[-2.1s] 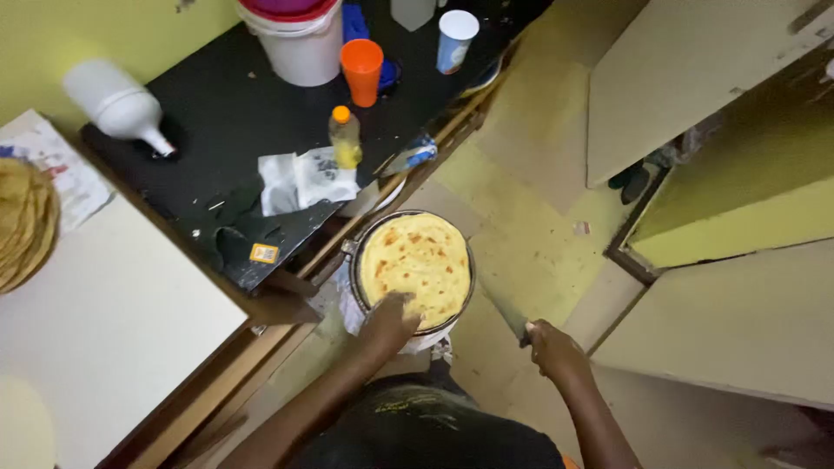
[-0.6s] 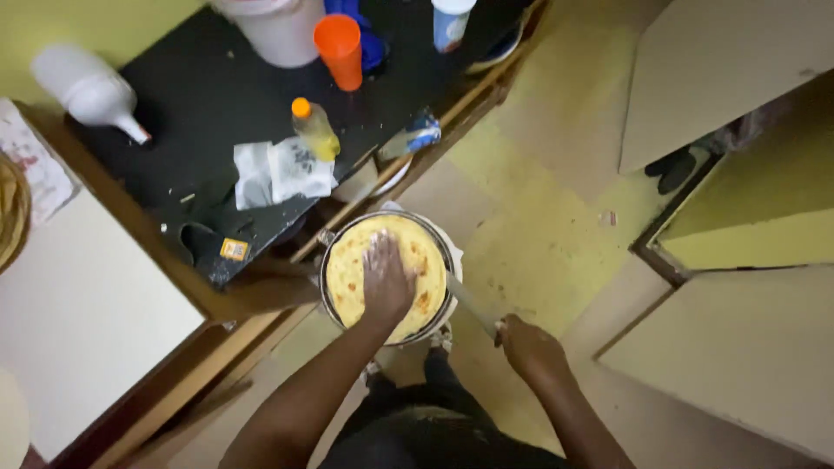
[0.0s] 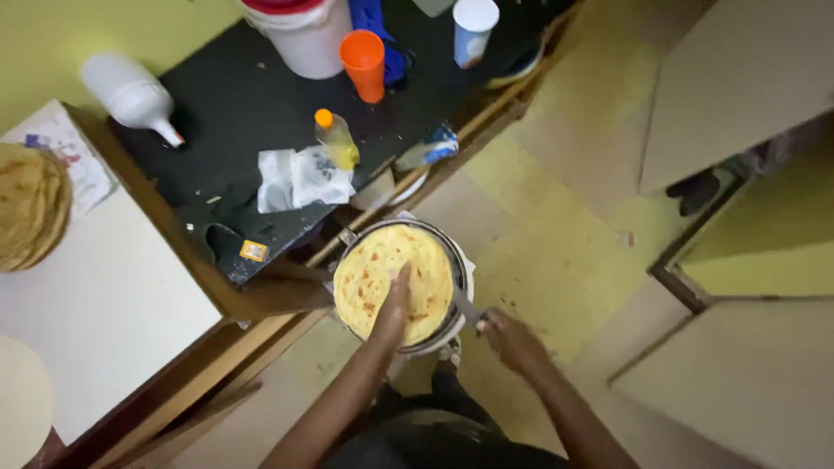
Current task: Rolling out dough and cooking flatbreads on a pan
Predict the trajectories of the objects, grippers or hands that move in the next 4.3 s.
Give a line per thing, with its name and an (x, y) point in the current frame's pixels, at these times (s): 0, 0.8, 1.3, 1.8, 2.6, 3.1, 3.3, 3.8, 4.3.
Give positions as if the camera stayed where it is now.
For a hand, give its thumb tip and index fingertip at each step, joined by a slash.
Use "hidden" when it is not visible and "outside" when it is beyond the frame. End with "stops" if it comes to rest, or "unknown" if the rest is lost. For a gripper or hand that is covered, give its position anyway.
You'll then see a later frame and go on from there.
browned flatbread: (392, 283) (394, 286) (394, 285) (396, 284) (392, 292) (397, 282) (396, 285) (393, 285) (298, 281)
black-handled knife: (474, 317) (504, 325) (477, 396) (447, 414) (473, 416) (511, 330) (498, 313) (458, 309) (379, 313)
left hand: (402, 278)/(412, 262) (422, 291)/(421, 294) (407, 314)/(405, 323) (398, 318)/(394, 328) (405, 325)/(398, 305) (394, 320)/(392, 282) (388, 331)/(378, 350) (405, 281)/(390, 290) (269, 292)/(248, 318)
right hand: (486, 326)/(484, 327) (522, 341)/(524, 350) (493, 405)/(492, 419) (459, 424)/(455, 435) (497, 441)/(490, 436) (536, 342)/(532, 346) (515, 320)/(504, 325) (460, 301)/(475, 321) (362, 287)/(381, 310)

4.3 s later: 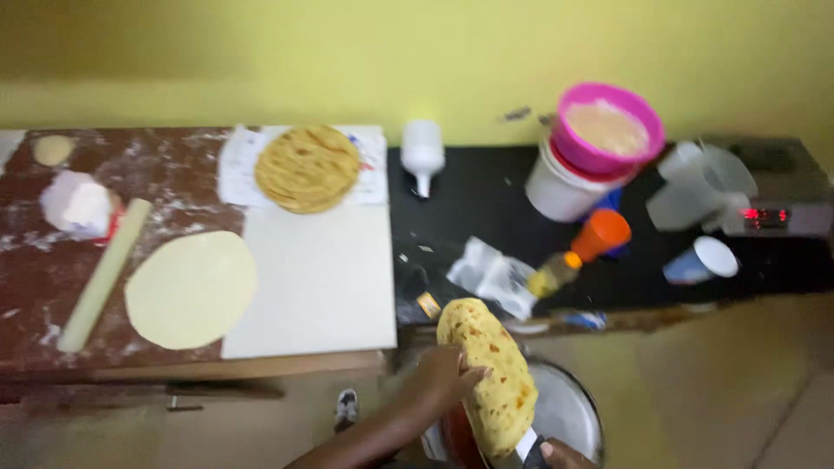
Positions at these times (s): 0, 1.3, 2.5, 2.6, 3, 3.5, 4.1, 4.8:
browned flatbread: (490, 371) (301, 157) stops
black-handled knife: (526, 446) (355, 231) (342, 249) (342, 249) (342, 249) (342, 249) (342, 249) (346, 241)
pale rolling pin: (104, 275) (104, 275) (96, 258) (106, 263) (186, 282) (204, 305) (228, 273) (259, 267)
left hand: (486, 371)/(458, 379) (314, 303)/(330, 305) (111, 309)/(84, 291) (101, 310)/(74, 286) (119, 302)/(125, 291) (104, 272)/(102, 284) (126, 281)/(119, 266) (206, 264)/(205, 254)
right hand: (533, 414)/(532, 445) (357, 233)/(351, 254) (303, 297)/(302, 297) (256, 305)/(254, 308) (146, 318)/(206, 309) (177, 356)/(226, 341) (217, 320)/(245, 307) (326, 244)/(326, 241)

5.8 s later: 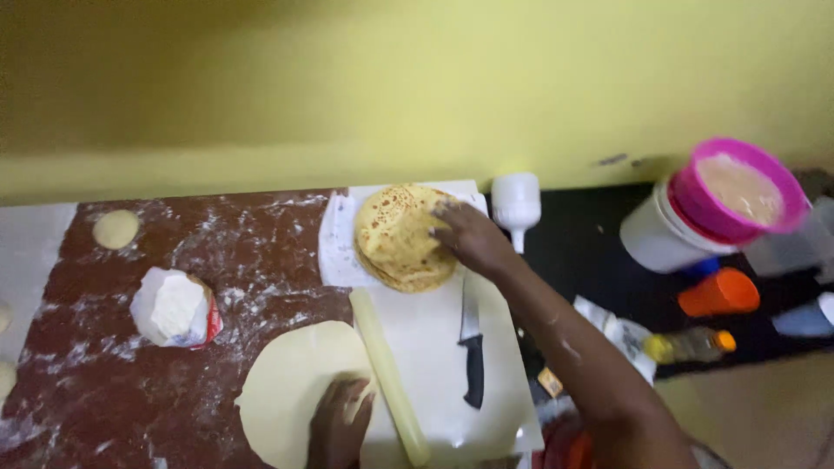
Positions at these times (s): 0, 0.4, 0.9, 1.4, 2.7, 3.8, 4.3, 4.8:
browned flatbread: (405, 227) (529, 371) outside outside outside stops
black-handled knife: (470, 335) (470, 335) (470, 335) (470, 335) outside outside outside outside
left hand: (370, 396)/(368, 385) (469, 390)/(473, 379) outside/(660, 468) outside outside outside outside outside
right hand: (438, 245)/(434, 234) (567, 345)/(574, 359) outside outside outside outside outside outside

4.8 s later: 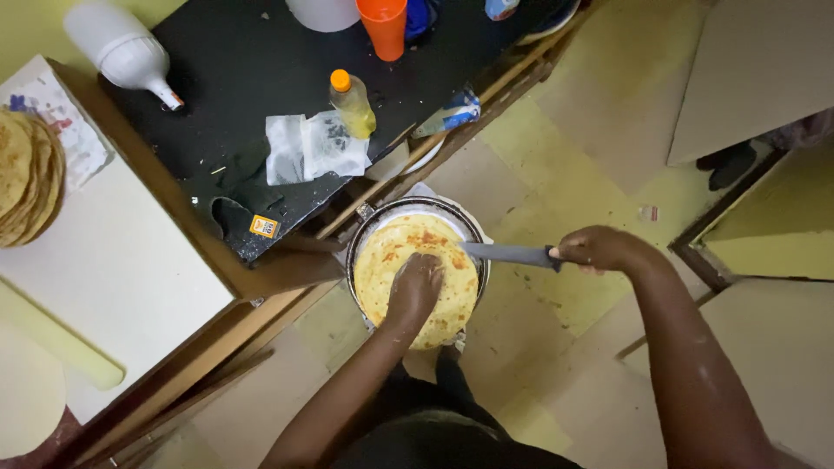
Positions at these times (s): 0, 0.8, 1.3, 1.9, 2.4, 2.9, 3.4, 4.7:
browned flatbread: (416, 280) (415, 278) (415, 278) (415, 279) (409, 279) (399, 283) (400, 285) (424, 275)
black-handled knife: (534, 255) (525, 235) (511, 244) (514, 255) (504, 256) (449, 268) (366, 286) (333, 312)
left hand: (439, 273)/(436, 266) (424, 268)/(421, 262) (434, 262)/(422, 251) (445, 276)/(428, 238) (453, 285)/(436, 243) (447, 301)/(447, 289) (352, 327)/(352, 318) (322, 351)/(313, 329)
right hand: (558, 254)/(558, 260) (549, 226)/(553, 231) (524, 240)/(537, 248) (538, 263)/(552, 273) (524, 265)/(539, 275) (469, 297)/(473, 296) (399, 308)/(402, 282) (378, 285)/(390, 240)

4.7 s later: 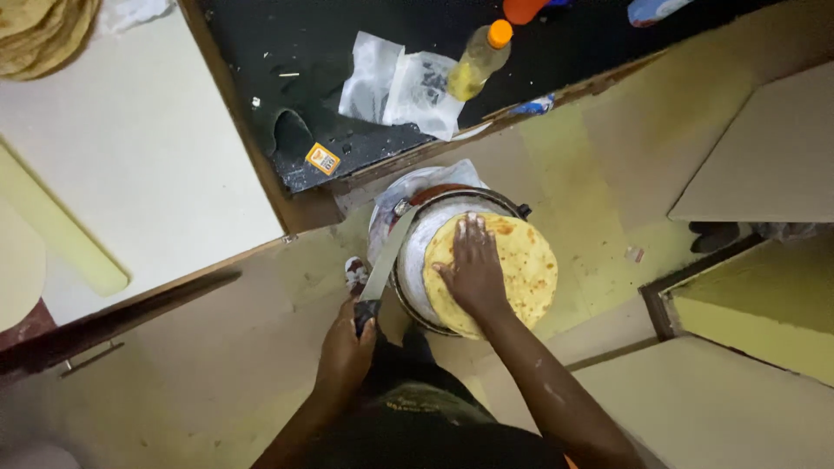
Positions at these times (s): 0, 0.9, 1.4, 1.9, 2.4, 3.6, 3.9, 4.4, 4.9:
browned flatbread: (491, 274) (491, 273) (495, 272) (501, 272) (491, 280) (501, 281) (501, 288) (482, 272) (484, 272)
black-handled knife: (378, 280) (357, 330) (339, 321) (546, 272) (606, 298) (621, 218) (588, 205) (619, 226) (626, 249)
left hand: (370, 323)/(359, 294) (354, 366)/(341, 339) (341, 360)/(333, 343) (503, 308)/(484, 262) (474, 287)/(486, 247) (492, 279)/(487, 280) (493, 278)/(486, 273) (477, 274)/(466, 245) (485, 290)/(490, 258)
right hand: (434, 267)/(461, 225) (437, 251)/(474, 220) (435, 268)/(451, 236) (547, 304)/(542, 299) (638, 312)/(627, 305) (638, 207)/(625, 219) (594, 194)/(596, 205) (632, 220)/(627, 213) (643, 247)/(637, 245)

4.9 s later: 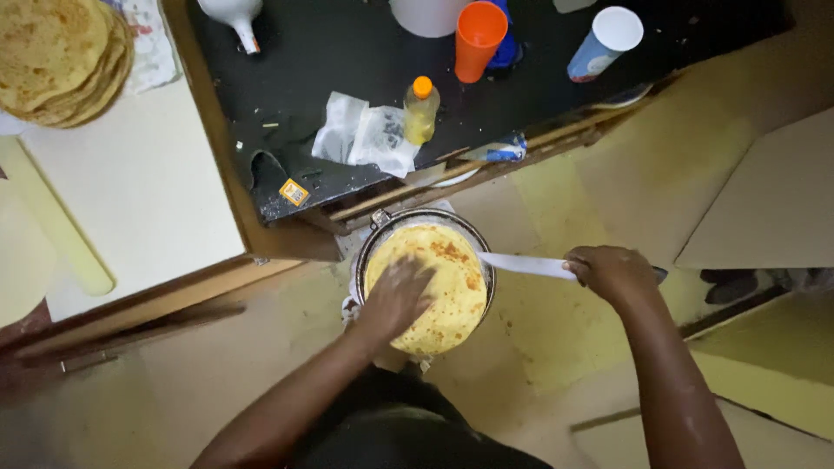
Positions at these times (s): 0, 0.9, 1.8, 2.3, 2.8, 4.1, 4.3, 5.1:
browned flatbread: (425, 288) (435, 293) (410, 297) (263, 222) outside outside outside outside
black-handled knife: (555, 267) (546, 313) (473, 335) (334, 282) (24, 68) (20, 235) (32, 276) (35, 232)
left hand: (428, 306)/(432, 276) (431, 330)/(428, 316) (433, 285)/(429, 296) (270, 216)/(268, 211) outside (30, 246)/(54, 244) (43, 280)/(64, 280) (45, 250)/(68, 234)
right hand: (569, 264)/(566, 264) (557, 311)/(561, 323) (487, 342)/(476, 346) (353, 295)/(350, 317) (52, 94)/(68, 83) (31, 74)/(37, 64) (44, 77)/(32, 57) (51, 258)/(70, 234)

